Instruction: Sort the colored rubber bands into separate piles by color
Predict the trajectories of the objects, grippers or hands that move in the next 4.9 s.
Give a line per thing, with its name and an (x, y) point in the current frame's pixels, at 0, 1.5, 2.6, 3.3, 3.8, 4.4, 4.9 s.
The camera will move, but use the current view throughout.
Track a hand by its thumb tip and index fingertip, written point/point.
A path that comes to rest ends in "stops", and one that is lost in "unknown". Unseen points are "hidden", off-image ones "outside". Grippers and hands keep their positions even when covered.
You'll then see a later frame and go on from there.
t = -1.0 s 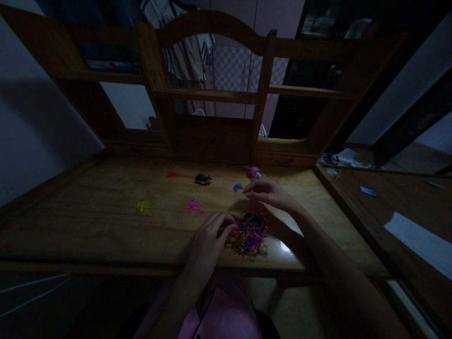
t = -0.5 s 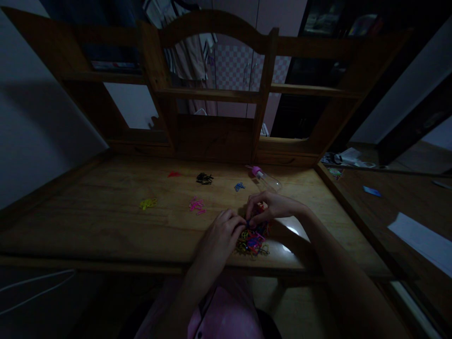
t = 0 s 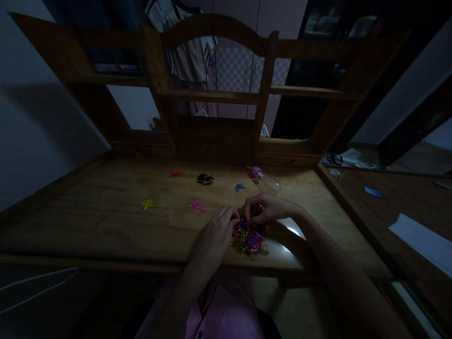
blue rubber band: (239, 221) (239, 185) hidden hidden hidden hidden hidden
blue rubber band: hidden (242, 219) (242, 187) hidden hidden hidden hidden
left hand: (237, 219)/(239, 223) (240, 182)/(240, 182) (219, 219)/(222, 220) (228, 207)/(234, 207) (232, 211)/(236, 213) (229, 211)/(232, 215) (227, 219)/(233, 216)
right hand: (250, 226)/(248, 222) (248, 224)/(242, 218) (247, 191)/(244, 188) (243, 200)/(238, 204) (251, 192)/(246, 195) stops

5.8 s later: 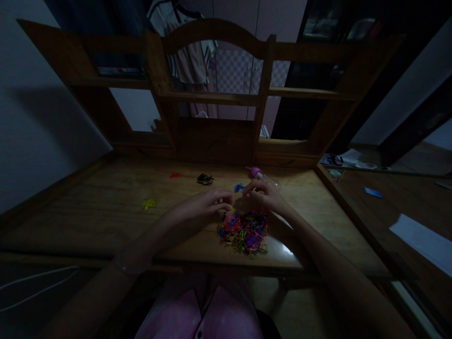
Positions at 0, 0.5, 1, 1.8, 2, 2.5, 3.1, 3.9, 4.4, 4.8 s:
yellow rubber band: (232, 211) (229, 220) (230, 218) (152, 202) (151, 203) (147, 202) (147, 202) hidden hidden hidden
left hand: (232, 208)/(232, 211) (230, 221)/(229, 223) (229, 217)/(229, 220) (153, 200)/(150, 201) (151, 202)/(148, 203) (147, 200)/(145, 200) (146, 205)/(142, 202) (152, 207)/(151, 211) (187, 182)/(189, 179) (234, 238)/(241, 233)

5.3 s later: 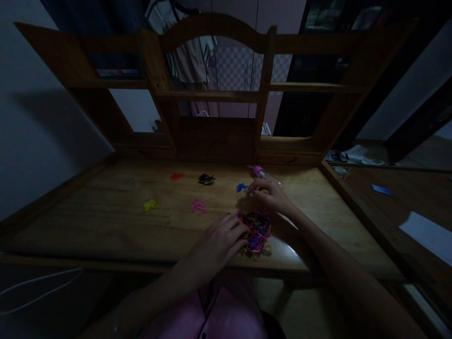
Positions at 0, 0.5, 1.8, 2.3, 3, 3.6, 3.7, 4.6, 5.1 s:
yellow rubber band: hidden (246, 232) (194, 182) (157, 194) hidden hidden hidden hidden hidden
left hand: (249, 242)/(253, 237) (246, 232)/(249, 231) (193, 184)/(193, 184) (159, 191)/(156, 193) (188, 208)/(189, 208) (234, 253)/(237, 255) (233, 254)/(235, 255) (234, 249)/(242, 249) (239, 248)/(247, 249)

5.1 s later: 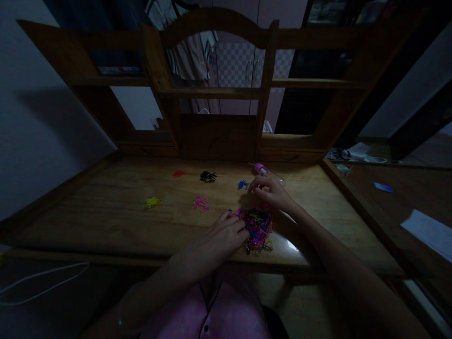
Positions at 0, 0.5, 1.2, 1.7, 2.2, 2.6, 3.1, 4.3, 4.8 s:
yellow rubber band: hidden (245, 230) (222, 192) (166, 170) hidden hidden hidden hidden hidden
yellow rubber band: hidden hidden hidden hidden hidden hidden hidden (232, 220) (153, 199)
left hand: (241, 243)/(249, 245) (241, 231)/(243, 230) (224, 191)/(222, 189) (169, 169)/(167, 168) (161, 192)/(159, 189) (234, 237)/(240, 231) (239, 233)/(245, 232) (231, 219)/(234, 213) (153, 203)/(151, 197)

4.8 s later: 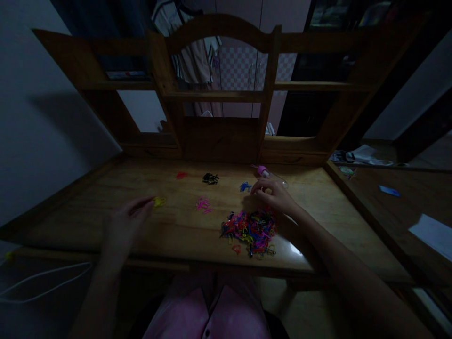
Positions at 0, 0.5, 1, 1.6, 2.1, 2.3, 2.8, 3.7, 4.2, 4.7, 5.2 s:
left hand: (156, 204)/(155, 199) (182, 217)/(184, 211) (241, 242)/(250, 237) (247, 235)/(249, 238) (248, 237)/(245, 236) (245, 235)/(245, 235) (238, 225)/(244, 223) (250, 246)/(255, 244) (251, 243)/(250, 244) (243, 238)/(245, 240) (245, 243)/(248, 247)

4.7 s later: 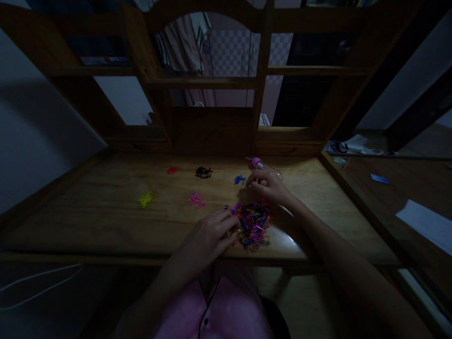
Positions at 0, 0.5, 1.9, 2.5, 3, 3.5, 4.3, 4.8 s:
yellow rubber band: hidden hidden hidden (242, 230) (230, 201) (193, 201) (145, 200) (142, 212)
left hand: (237, 231)/(239, 233) (238, 236)/(242, 240) (244, 240)/(244, 245) (239, 230)/(241, 233) (229, 207)/(226, 201) unknown
right hand: (253, 184)/(247, 186) (252, 184)/(247, 187) (253, 183)/(248, 187) (253, 184)/(248, 186) (252, 183)/(248, 187) (252, 184)/(247, 187) (251, 184)/(247, 187) (243, 198)/(233, 197)

